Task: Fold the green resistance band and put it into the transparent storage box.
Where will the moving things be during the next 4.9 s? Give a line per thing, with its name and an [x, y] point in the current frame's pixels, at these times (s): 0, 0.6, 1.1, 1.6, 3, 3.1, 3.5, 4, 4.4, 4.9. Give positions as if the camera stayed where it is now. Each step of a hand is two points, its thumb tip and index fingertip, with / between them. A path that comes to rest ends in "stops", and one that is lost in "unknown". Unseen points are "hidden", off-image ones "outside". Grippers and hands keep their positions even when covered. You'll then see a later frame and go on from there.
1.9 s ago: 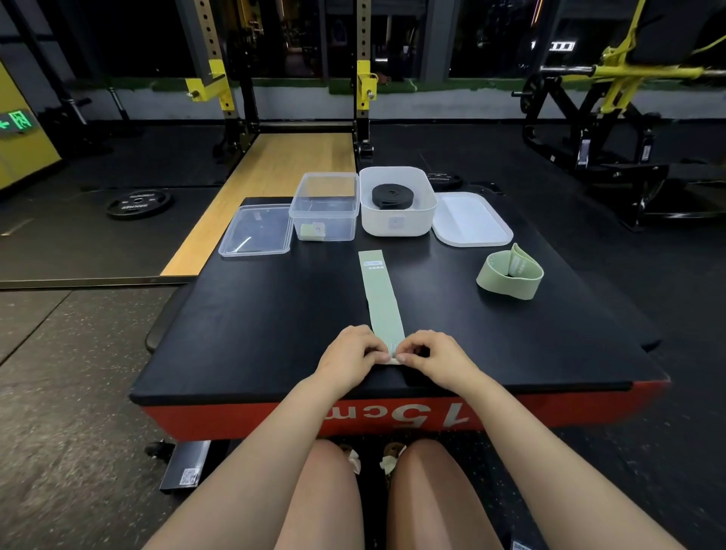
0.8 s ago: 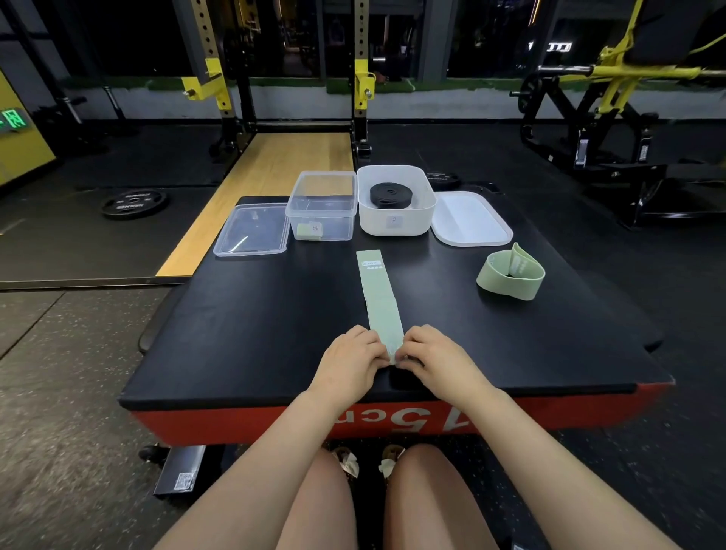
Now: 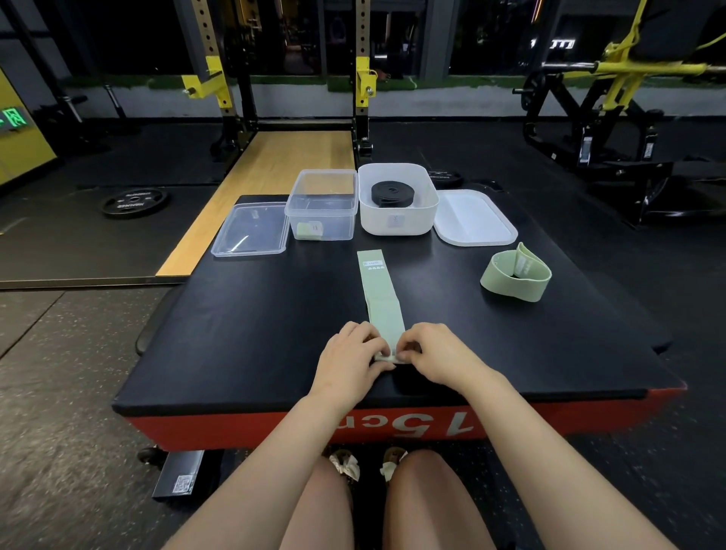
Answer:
left hand: [396, 353]/[391, 344] [391, 343]/[384, 340] [392, 343]/[385, 344] [387, 337]/[382, 342] [392, 348]/[384, 346] [391, 355]/[384, 353] [396, 363]/[386, 365] [398, 365]/[390, 353] [394, 353]/[385, 356] [388, 349]/[384, 340]
right hand: [400, 349]/[395, 353] [397, 348]/[397, 348] [396, 345]/[397, 345] [399, 344]/[397, 337] [400, 349]/[395, 348] [399, 351]/[394, 349] [400, 365]/[396, 360] [397, 360]/[395, 359] [400, 351]/[396, 352] [397, 350]/[394, 345]

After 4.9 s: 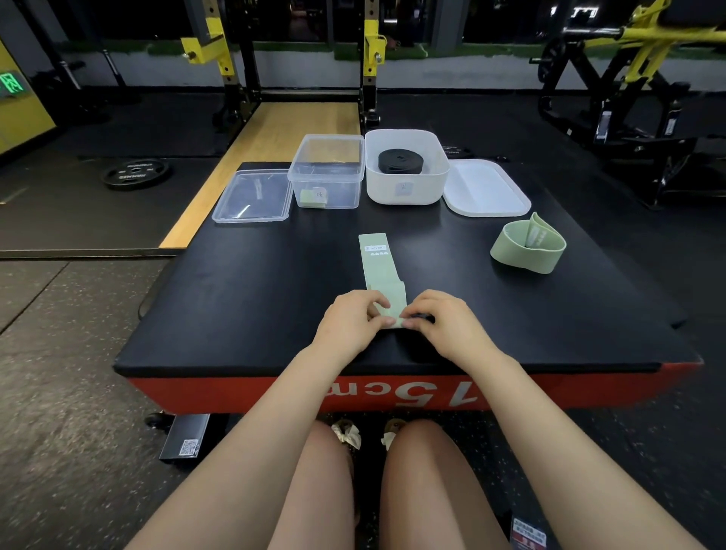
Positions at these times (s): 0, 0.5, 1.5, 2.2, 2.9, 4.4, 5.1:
left hand: [393, 317]/[390, 308] [391, 318]/[384, 309] [385, 311]/[380, 297] [383, 297]/[374, 298] [384, 329]/[374, 306] [381, 305]/[375, 301] [376, 307]/[370, 291]
right hand: [403, 317]/[399, 313] [404, 310]/[401, 311] [403, 302]/[399, 296] [398, 301]/[397, 286] [396, 320]/[391, 310] [391, 312]/[389, 297] [394, 305]/[395, 286]

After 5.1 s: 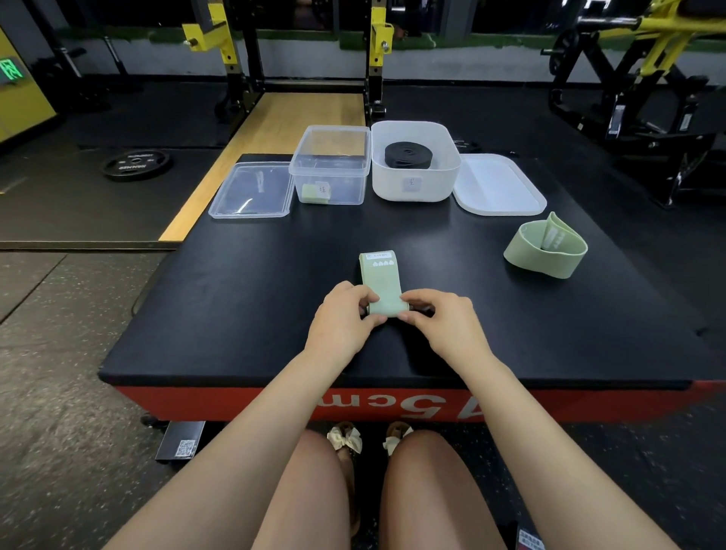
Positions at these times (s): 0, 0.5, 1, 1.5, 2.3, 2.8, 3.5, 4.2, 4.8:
green resistance band: [383, 286] [382, 283] [383, 278] [380, 274] [379, 267] [379, 262] [379, 256] [376, 250] [372, 231]
left hand: [381, 313]/[376, 295] [382, 302]/[375, 296] [381, 296]/[380, 279] [377, 275]/[376, 276] [379, 271]/[371, 261] [375, 264]/[368, 253] [372, 247]/[366, 247] [374, 253]/[370, 237] [370, 233]/[371, 218]
right hand: [401, 311]/[402, 291] [400, 310]/[399, 290] [398, 293]/[394, 279] [393, 287]/[389, 273] [391, 269]/[387, 260] [388, 265]/[384, 254] [386, 263]/[382, 247] [381, 261]/[378, 240] [376, 237]/[374, 222]

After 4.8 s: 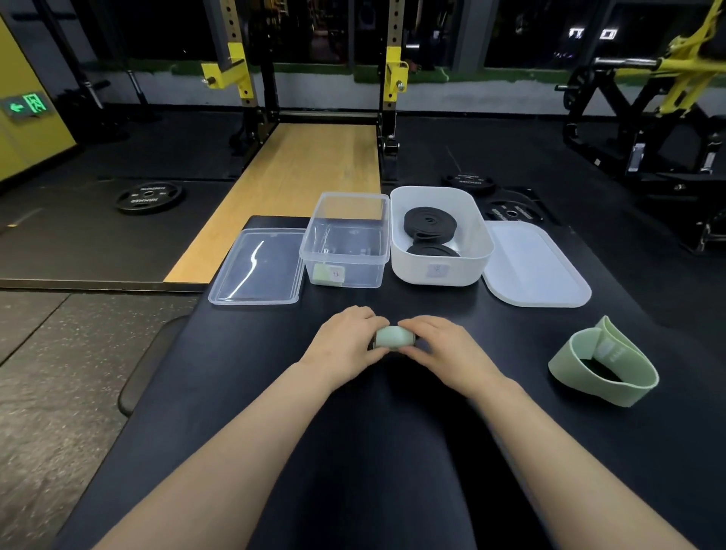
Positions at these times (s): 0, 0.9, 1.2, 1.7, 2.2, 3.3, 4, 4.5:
green resistance band: [394, 337] [361, 245] [360, 271] [359, 275] [358, 239] [360, 253] [363, 276] [364, 276]
left hand: [392, 342]/[391, 319] [354, 254]/[353, 243] [357, 261]/[357, 259] [355, 272]/[356, 270] [356, 243]/[355, 230] [354, 250]/[354, 254] [351, 267]/[362, 267] [350, 268]/[361, 265]
right hand: [398, 346]/[395, 325] [367, 252]/[366, 241] [368, 254]/[367, 256] [361, 271]/[364, 269] [363, 236]/[362, 229] [369, 254]/[366, 249] [362, 272]/[361, 267] [366, 261]/[362, 266]

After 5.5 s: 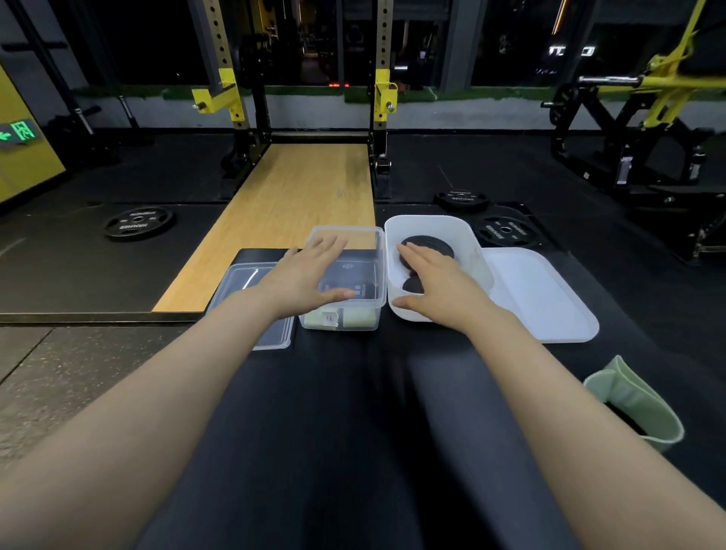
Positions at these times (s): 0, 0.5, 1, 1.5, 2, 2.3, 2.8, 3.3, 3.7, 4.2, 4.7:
green resistance band: [636, 403] [636, 403] [573, 384] [578, 386] [527, 403] [454, 401] [412, 421] [400, 419] [395, 418] [397, 414] [397, 420]
left hand: [353, 289]/[343, 232] [435, 355]/[432, 296] [575, 417]/[564, 365] [555, 413]/[564, 374] [510, 403]/[519, 413] [426, 384]/[447, 363] [393, 372]/[404, 346] [392, 397]/[400, 360] [381, 437]/[390, 391] [422, 526]/[429, 479] outside
right hand: [393, 298]/[400, 239] [495, 374]/[495, 303] [600, 434]/[603, 383] [628, 443]/[598, 422] [544, 435]/[516, 411] [488, 423]/[482, 414] [438, 448]/[440, 421] [423, 457]/[426, 419] [417, 465]/[423, 439] [435, 527]/[440, 496] outside/[430, 534]

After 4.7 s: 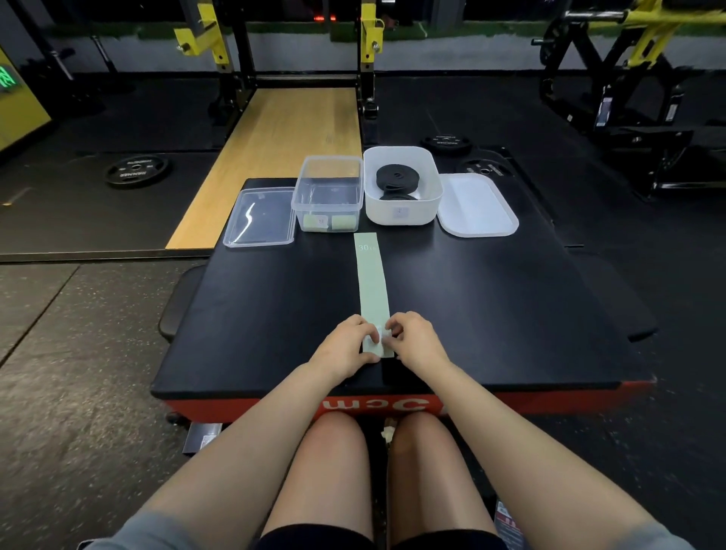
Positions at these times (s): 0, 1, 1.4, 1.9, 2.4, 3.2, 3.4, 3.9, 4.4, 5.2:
green resistance band: [372, 293] [372, 291] [371, 290] [370, 290] [371, 288] [371, 286] [371, 285] [371, 283] stops
left hand: [377, 355]/[376, 342] [369, 337]/[369, 342] [369, 338]/[371, 341] [368, 338]/[373, 342] [373, 341]/[370, 342] [370, 332]/[371, 335] [369, 330]/[369, 326] [374, 335]/[368, 328] [370, 323]/[368, 326] [369, 315]/[368, 315]
right hand: [386, 337]/[385, 331] [388, 341]/[385, 344] [385, 337]/[382, 340] [386, 356]/[386, 356] [387, 338]/[382, 342] [384, 351]/[384, 344] [382, 347]/[383, 347] [387, 325]/[384, 327] [386, 332]/[385, 332] [386, 310]/[379, 312]

